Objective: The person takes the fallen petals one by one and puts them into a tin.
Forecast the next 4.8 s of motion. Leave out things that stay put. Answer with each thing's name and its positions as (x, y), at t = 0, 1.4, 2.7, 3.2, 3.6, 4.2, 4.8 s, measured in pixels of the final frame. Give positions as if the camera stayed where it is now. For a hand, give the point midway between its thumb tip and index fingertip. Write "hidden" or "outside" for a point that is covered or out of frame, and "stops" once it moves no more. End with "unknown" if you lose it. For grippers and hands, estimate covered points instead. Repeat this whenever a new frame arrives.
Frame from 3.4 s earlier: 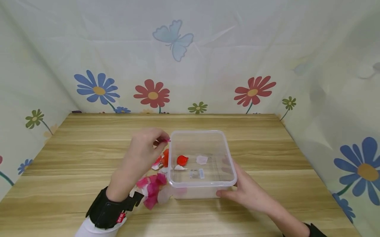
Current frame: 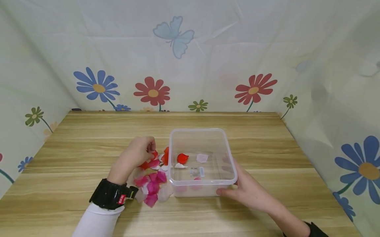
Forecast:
pale pink petal: (151, 151) (167, 140) (183, 160) (180, 188) stops
left hand: (159, 152) (174, 141) (191, 156) (189, 156) (179, 150) (164, 166) (161, 184)

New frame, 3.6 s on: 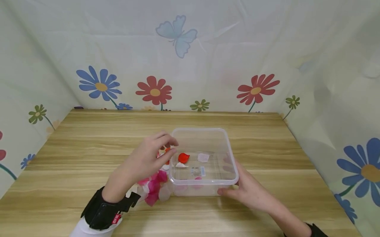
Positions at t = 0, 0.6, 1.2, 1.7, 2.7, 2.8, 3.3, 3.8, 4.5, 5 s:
magenta petal: (154, 186) (154, 186) (154, 186) (155, 186) (152, 171) (150, 168) (157, 162) (171, 151) (188, 164) (182, 173)
left hand: (181, 150) (165, 165) (162, 183) (162, 181) (161, 173) (161, 171) (162, 163) (173, 151) (188, 159) (188, 160)

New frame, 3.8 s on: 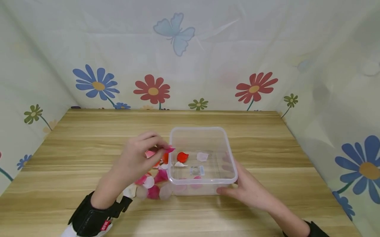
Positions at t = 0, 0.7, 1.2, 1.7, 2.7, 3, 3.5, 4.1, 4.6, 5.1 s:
magenta petal: (169, 150) (186, 164) (181, 172) (194, 189) stops
magenta petal: (159, 177) (159, 177) (159, 177) (159, 177) (159, 177) (159, 177) (161, 175) (161, 172) (160, 164) (161, 150)
left hand: (172, 151) (187, 158) (187, 160) (181, 152) (169, 170) (169, 175) (170, 174) (168, 168) (167, 163) (167, 150)

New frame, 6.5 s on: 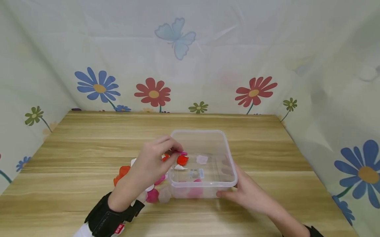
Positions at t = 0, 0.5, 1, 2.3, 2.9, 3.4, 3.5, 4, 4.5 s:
magenta petal: (182, 153) (185, 159) (183, 164) (183, 186) stops
magenta petal: (160, 179) (160, 179) (160, 179) (160, 179) (160, 179) (161, 177) (161, 177) (160, 173) (160, 162)
left hand: (185, 153) (187, 156) (186, 158) (167, 160) (167, 173) (166, 174) (166, 173) (165, 167) (165, 157)

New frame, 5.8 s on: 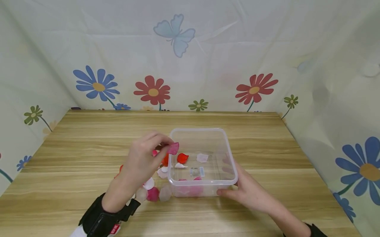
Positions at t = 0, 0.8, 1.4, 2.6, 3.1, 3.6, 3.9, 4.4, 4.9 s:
magenta petal: (173, 148) (182, 160) (181, 165) (186, 189) stops
white petal: (149, 183) (149, 183) (149, 183) (149, 183) (149, 183) (149, 184) (150, 184) (154, 179) (154, 175)
left hand: (177, 147) (186, 155) (187, 159) (168, 155) (162, 171) (159, 179) (158, 178) (159, 174) (160, 170)

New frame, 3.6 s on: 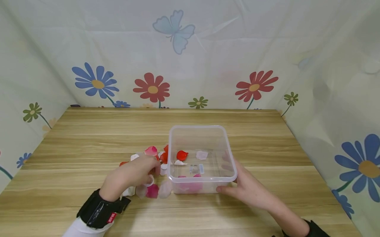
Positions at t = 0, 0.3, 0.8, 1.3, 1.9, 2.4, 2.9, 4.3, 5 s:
white petal: (149, 181) (150, 181) (153, 177) (153, 173) (155, 164) (159, 150) (174, 150) (192, 177) (192, 177)
left hand: (159, 176) (157, 175) (159, 172) (160, 167) (161, 160) (163, 147) (177, 146) (166, 146) (168, 155)

